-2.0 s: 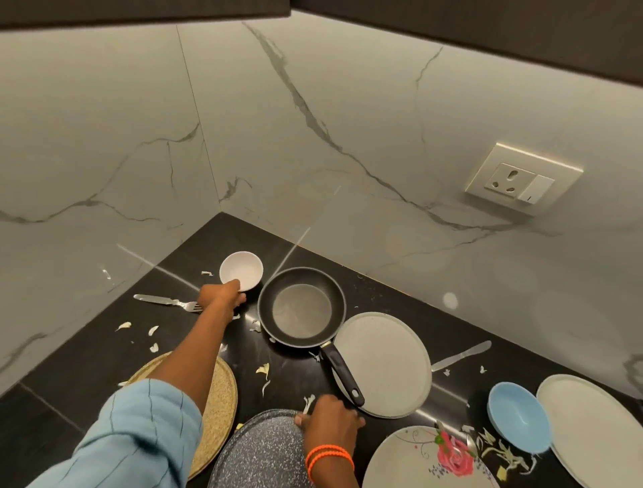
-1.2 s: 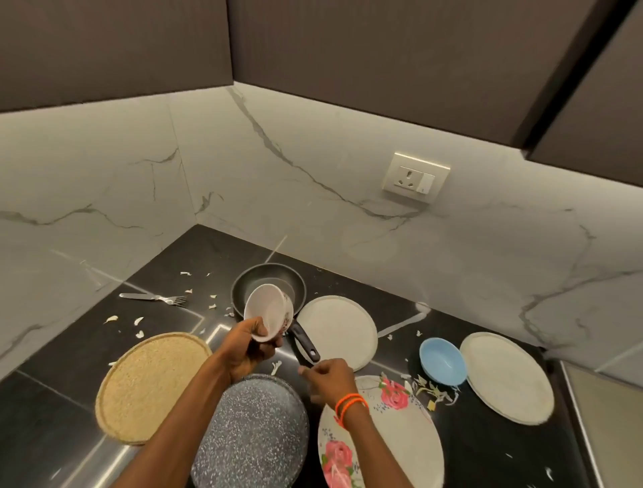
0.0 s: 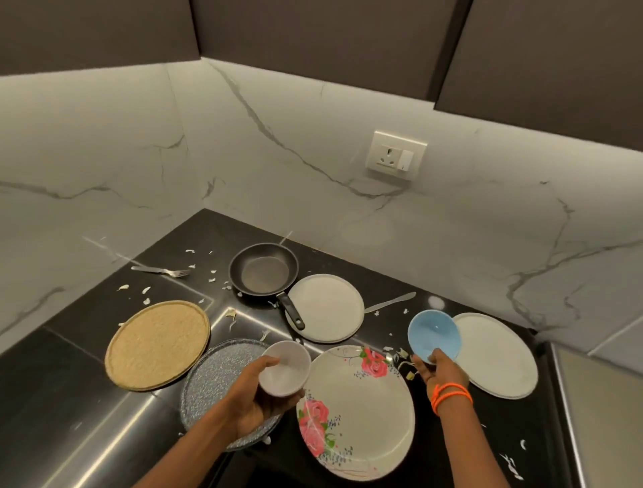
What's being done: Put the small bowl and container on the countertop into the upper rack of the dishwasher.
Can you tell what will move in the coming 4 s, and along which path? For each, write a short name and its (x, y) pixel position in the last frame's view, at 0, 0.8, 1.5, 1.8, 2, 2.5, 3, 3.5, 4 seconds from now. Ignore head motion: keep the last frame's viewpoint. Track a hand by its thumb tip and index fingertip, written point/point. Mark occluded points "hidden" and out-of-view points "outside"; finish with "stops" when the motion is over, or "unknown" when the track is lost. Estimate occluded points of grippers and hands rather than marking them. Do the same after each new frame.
small white floral bowl: (284, 368) (309, 380) outside outside outside outside outside outside outside
light blue bowl: (434, 336) (414, 420) outside outside outside outside outside outside outside
left hand: (283, 364)/(284, 366) (306, 376)/(313, 379) outside outside outside outside outside outside outside
right hand: (427, 360)/(435, 354) (408, 431)/(407, 410) outside outside unknown

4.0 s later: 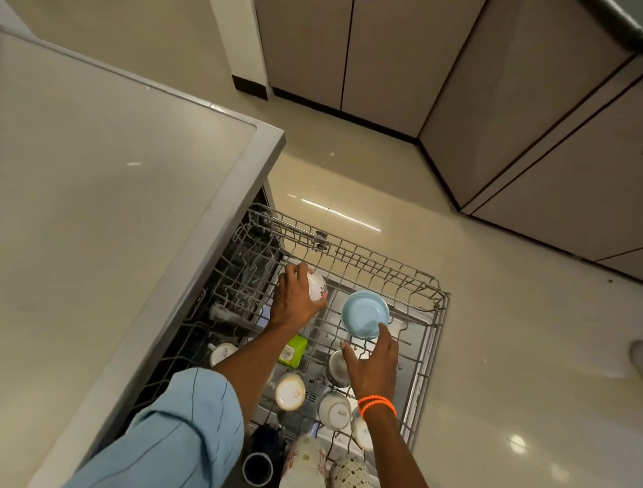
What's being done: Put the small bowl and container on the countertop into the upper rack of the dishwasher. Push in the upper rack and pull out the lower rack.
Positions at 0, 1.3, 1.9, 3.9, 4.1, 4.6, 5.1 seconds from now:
small white floral bowl: (314, 287) (301, 288) stops
light blue bowl: (366, 314) (210, 259) stops
upper dishwasher rack: (327, 347) (327, 347) (327, 347) (314, 360) (311, 363) (296, 360) (252, 340)
left hand: (327, 300)/(306, 272) outside outside (405, 431)/(425, 431) (404, 435)/(419, 432) (382, 427)/(395, 423) (307, 391)/(323, 386)
right hand: (344, 345)/(379, 324) outside/(447, 459) outside (423, 389)/(429, 398) (417, 395)/(425, 388) (400, 375)/(406, 372) (329, 346)/(339, 334)

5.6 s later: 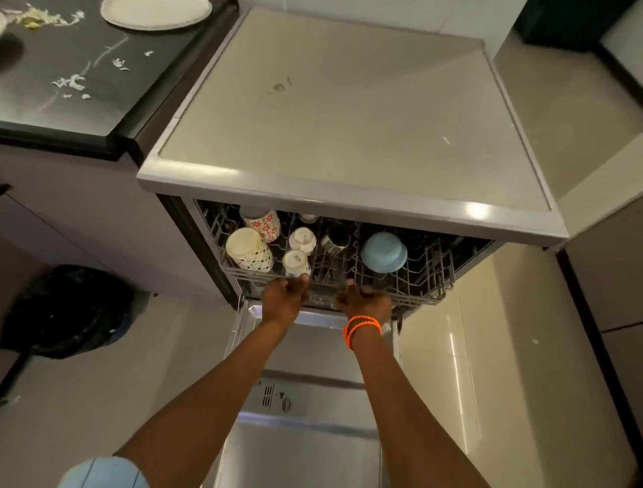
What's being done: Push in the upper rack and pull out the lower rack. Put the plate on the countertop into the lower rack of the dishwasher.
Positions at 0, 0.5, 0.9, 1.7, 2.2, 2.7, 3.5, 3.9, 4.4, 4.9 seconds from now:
upper dishwasher rack: (334, 252) (340, 239) (332, 235) stops
lower dishwasher rack: hidden (326, 282) (326, 282) (325, 297) (318, 348) (311, 448) outside stops
left hand: (306, 274)/(308, 291) (314, 251)/(314, 257) (316, 297)/(308, 305) (309, 346)/(312, 307) (297, 430)/(298, 386) outside outside outside unknown
right hand: (347, 285)/(355, 293) (351, 248)/(355, 242) (327, 300)/(344, 277) (325, 342)/(339, 307) (313, 430)/(330, 387) outside outside outside outside outside

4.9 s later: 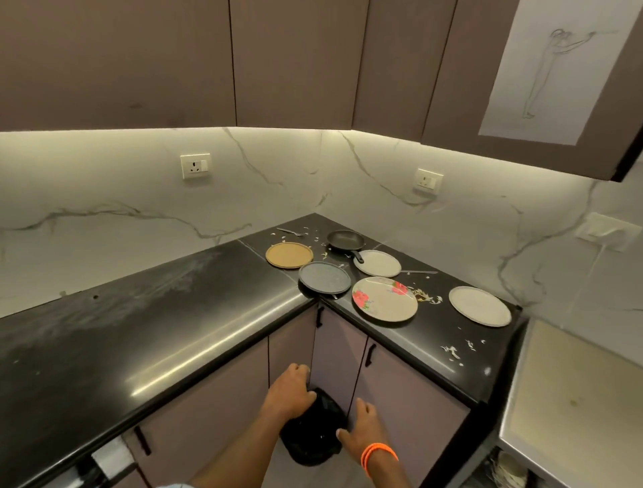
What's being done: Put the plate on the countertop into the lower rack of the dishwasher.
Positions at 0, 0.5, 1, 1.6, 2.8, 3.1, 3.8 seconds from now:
white plate with pink roses: (385, 299) (385, 299) (385, 299) (385, 296) (445, 323) (469, 383) outside
left hand: (315, 391)/(309, 373) (336, 317)/(332, 306) (354, 286)/(349, 288) (367, 281)/(359, 292) (442, 288)/(442, 304) (473, 345)/(468, 363) outside
right hand: (338, 427)/(359, 395) (352, 332)/(364, 322) (388, 301)/(399, 301) (404, 313)/(411, 308) (481, 337)/(468, 346) (519, 416)/(493, 420) outside

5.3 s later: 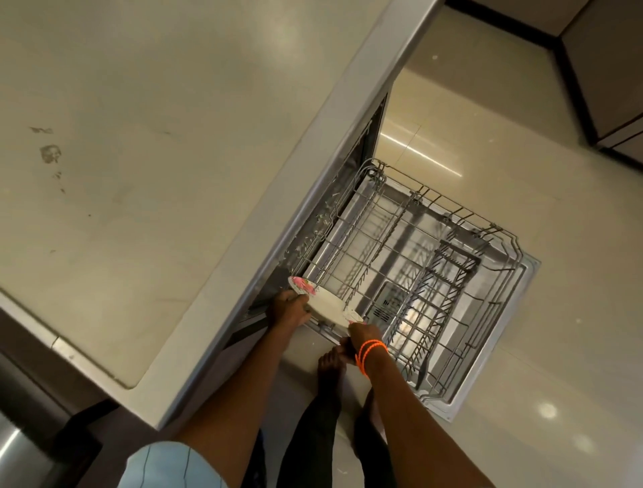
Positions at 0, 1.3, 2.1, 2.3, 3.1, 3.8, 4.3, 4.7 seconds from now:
white plate with pink roses: (325, 305) (308, 298) stops
grey speckled plate: outside outside outside outside outside outside outside (325, 452)
left hand: (307, 300)/(304, 295) outside outside outside outside outside outside outside
right hand: (353, 330)/(346, 334) outside outside outside outside outside unknown

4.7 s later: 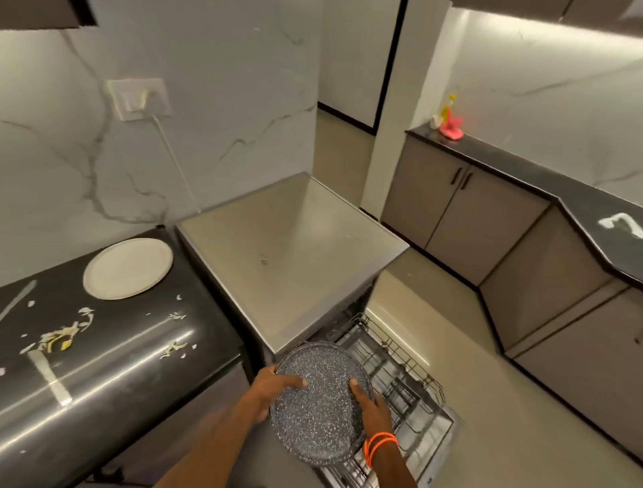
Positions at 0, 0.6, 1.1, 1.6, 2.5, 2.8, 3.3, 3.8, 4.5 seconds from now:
grey speckled plate: (320, 403) (341, 411) (326, 398) (317, 388) (317, 385) (318, 388) (318, 388) (318, 388) hidden
left hand: (312, 386)/(287, 369) (321, 378)/(320, 382) (322, 375)/(320, 377) (320, 373)/(318, 376) (316, 382)/(315, 379) (314, 382)/(313, 380) (301, 375)/(301, 374) (237, 397)/(239, 393) outside
right hand: (352, 381)/(368, 386) (363, 403)/(376, 397) (341, 403)/(344, 406) (331, 394)/(331, 395) (330, 388)/(327, 392) (329, 386)/(328, 389) (311, 387)/(306, 385) (271, 396)/(272, 413) (71, 454)/(79, 465)

